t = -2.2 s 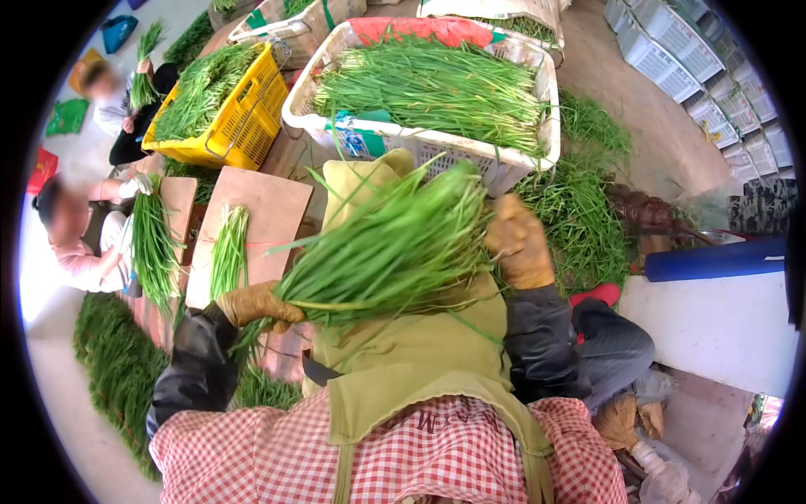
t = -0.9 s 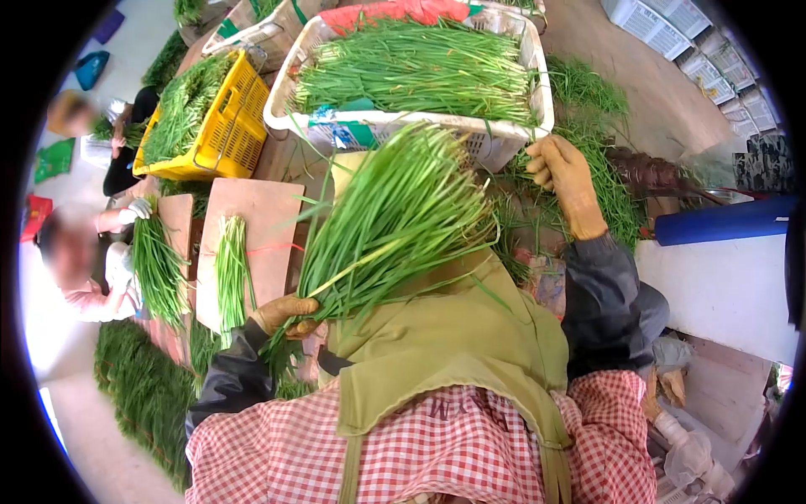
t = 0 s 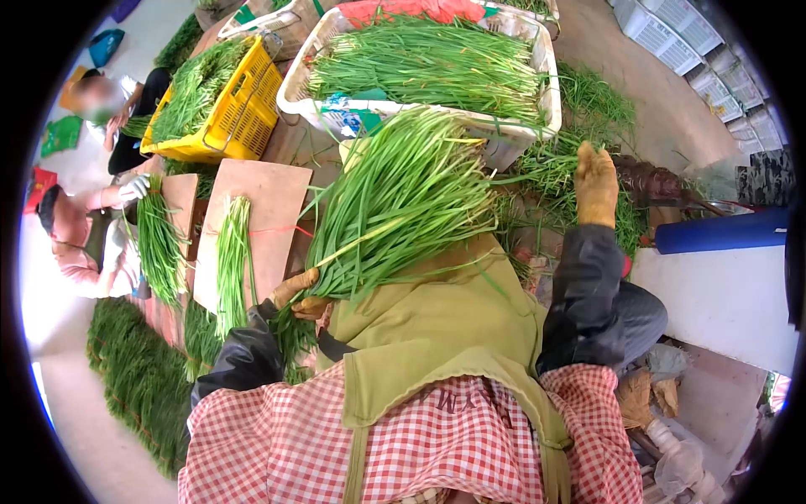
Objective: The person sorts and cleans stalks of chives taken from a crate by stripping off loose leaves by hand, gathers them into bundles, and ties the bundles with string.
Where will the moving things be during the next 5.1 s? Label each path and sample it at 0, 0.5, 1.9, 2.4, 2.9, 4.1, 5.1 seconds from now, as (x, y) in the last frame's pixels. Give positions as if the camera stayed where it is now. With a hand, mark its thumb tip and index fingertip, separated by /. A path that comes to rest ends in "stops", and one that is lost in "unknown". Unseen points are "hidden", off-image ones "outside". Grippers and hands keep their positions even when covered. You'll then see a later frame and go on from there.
large bunch of green chives: (394, 208) (384, 208) (392, 206) (383, 209) (398, 200) (369, 201) (368, 198)
left hand: (309, 268)/(337, 289) (304, 269)/(330, 283) (303, 269)/(325, 286) (296, 272)/(302, 294) (307, 268)/(320, 290) (321, 291)/(334, 315) (303, 283)/(314, 309)
right hand: (596, 147)/(587, 141) (429, 207)/(431, 195) (572, 159)/(560, 159) (442, 168)/(440, 179) (560, 161)/(549, 156) (461, 220)/(456, 194) (443, 222)/(432, 216)

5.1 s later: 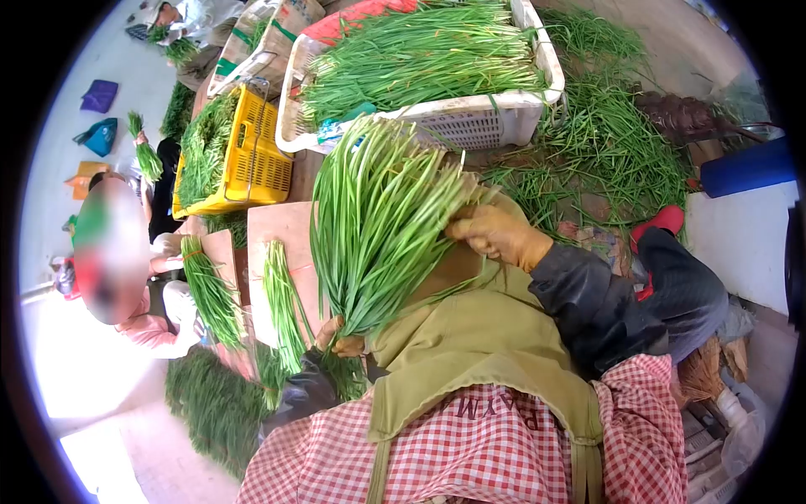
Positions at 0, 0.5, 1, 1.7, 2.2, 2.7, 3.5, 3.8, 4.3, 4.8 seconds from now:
large bunch of green chives: (382, 220) (393, 224) (384, 232) (383, 235) (384, 232) (378, 231) (379, 234) (379, 230) (520, 87) (443, 227)
left hand: (338, 318)/(354, 338) (329, 314)/(344, 335) (324, 321)/(346, 336) (327, 328)/(339, 347) (335, 322)/(349, 341) (334, 322)/(341, 349) (332, 327)/(340, 351) (308, 316)/(318, 326) (363, 185)/(363, 122) (334, 296)/(348, 250)
right hand: (452, 234)/(443, 227) (545, 152)/(543, 153) (549, 105)/(550, 109) (504, 124)/(506, 127) (520, 178)/(520, 185) (450, 226)/(456, 237) (518, 173)/(514, 179) (459, 288)/(450, 306) (562, 156)/(480, 136) (583, 129)/(584, 143)

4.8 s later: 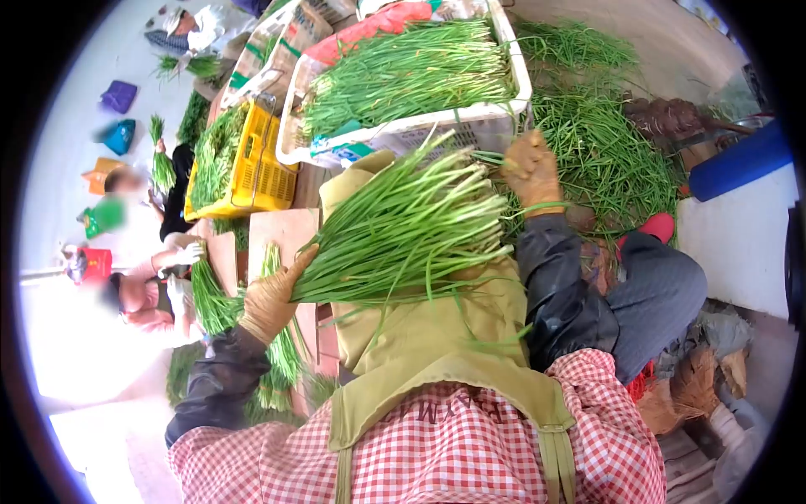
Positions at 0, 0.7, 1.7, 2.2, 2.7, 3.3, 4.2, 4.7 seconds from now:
large bunch of green chives: (401, 229) (375, 232) (361, 245) (361, 247) (367, 250) (388, 219) (376, 222) (381, 223)
left hand: (303, 287)/(313, 246) (311, 310)/(304, 274) (288, 303)/(295, 263) (287, 300)/(297, 266) (292, 295)/(303, 265) (337, 303)/(322, 272) (342, 300)/(335, 282) (343, 307)/(328, 279)
right hand: (542, 133)/(542, 147) (557, 179)/(560, 184) (567, 198)/(573, 191) (405, 141)/(399, 133) (386, 165)/(385, 158) (447, 163)/(444, 169) (407, 214)/(409, 218) (525, 169)/(521, 164)

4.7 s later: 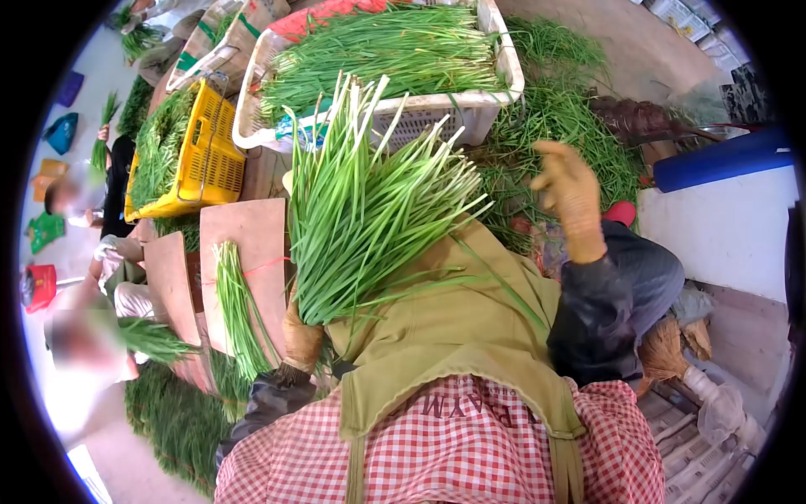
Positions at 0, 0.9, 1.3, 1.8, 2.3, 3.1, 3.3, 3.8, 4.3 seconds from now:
large bunch of green chives: (365, 212) (364, 220) (363, 229) (351, 226) (354, 223) (436, 113) (539, 57) (427, 245) (375, 244)
left hand: (328, 309)/(308, 278) (298, 314)/(278, 272) (292, 313)/(276, 270) (313, 323)/(293, 291) (316, 317)/(301, 289) (338, 38)/(359, 32) outside (320, 328)/(313, 351) (304, 339)/(301, 360)
right hand: (544, 162)/(537, 157) (443, 202)/(450, 202) (527, 173)/(527, 148) (496, 168)/(491, 177) (495, 179)/(499, 179) (487, 206)/(483, 212) (494, 188)/(479, 196) (518, 153)/(487, 144) (559, 150)/(556, 156)

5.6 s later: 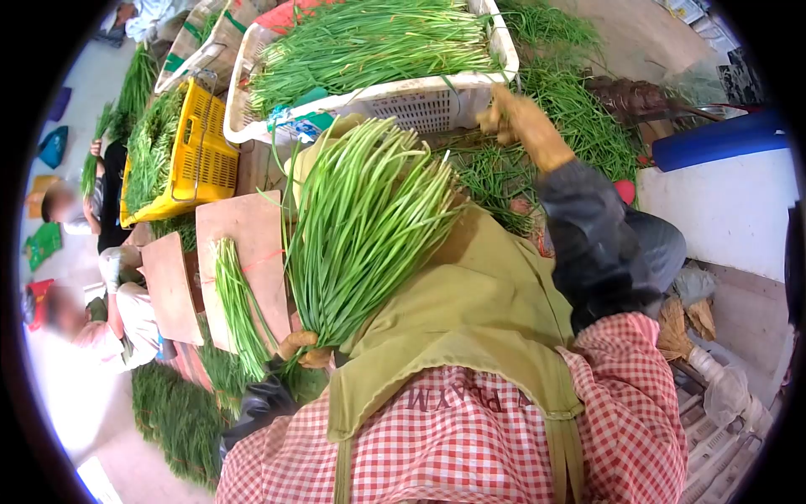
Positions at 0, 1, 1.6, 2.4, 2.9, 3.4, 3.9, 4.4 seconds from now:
large bunch of green chives: (365, 229) (370, 218) (365, 224) (367, 222) (367, 223) (372, 222) (416, 246) (424, 281)
left hand: (312, 333)/(331, 348) (329, 328)/(349, 341) (329, 325)/(348, 340) (337, 320)/(353, 337) (333, 320)/(351, 337) (327, 329)/(340, 343) (367, 359)/(369, 360) (299, 368)/(293, 331)
right hand: (489, 89)/(485, 121) (433, 136)/(437, 124) (425, 149)/(418, 144) (444, 213)/(451, 225) (516, 170)/(509, 175) (476, 253)/(475, 263) (493, 170)/(452, 178) (515, 126)/(471, 114)

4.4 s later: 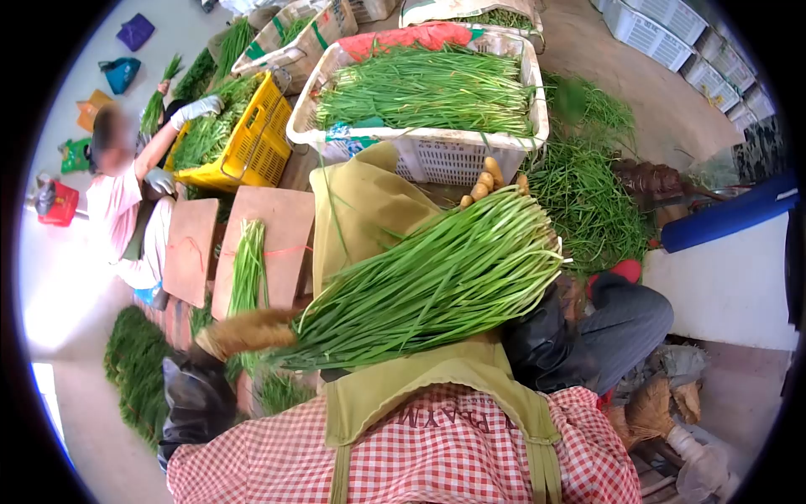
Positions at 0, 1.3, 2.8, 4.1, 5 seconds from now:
large bunch of green chives: (422, 283) (447, 258) (420, 252) (444, 258) (455, 257)
left hand: (291, 330)/(296, 304) (432, 250)/(455, 269) (401, 226)/(446, 242) (428, 245)/(440, 232) (426, 233)/(466, 243)
right hand: (525, 177)/(490, 159) (514, 195)/(510, 195) (571, 208)/(554, 233) (505, 228)/(496, 230) (520, 197)/(504, 172)

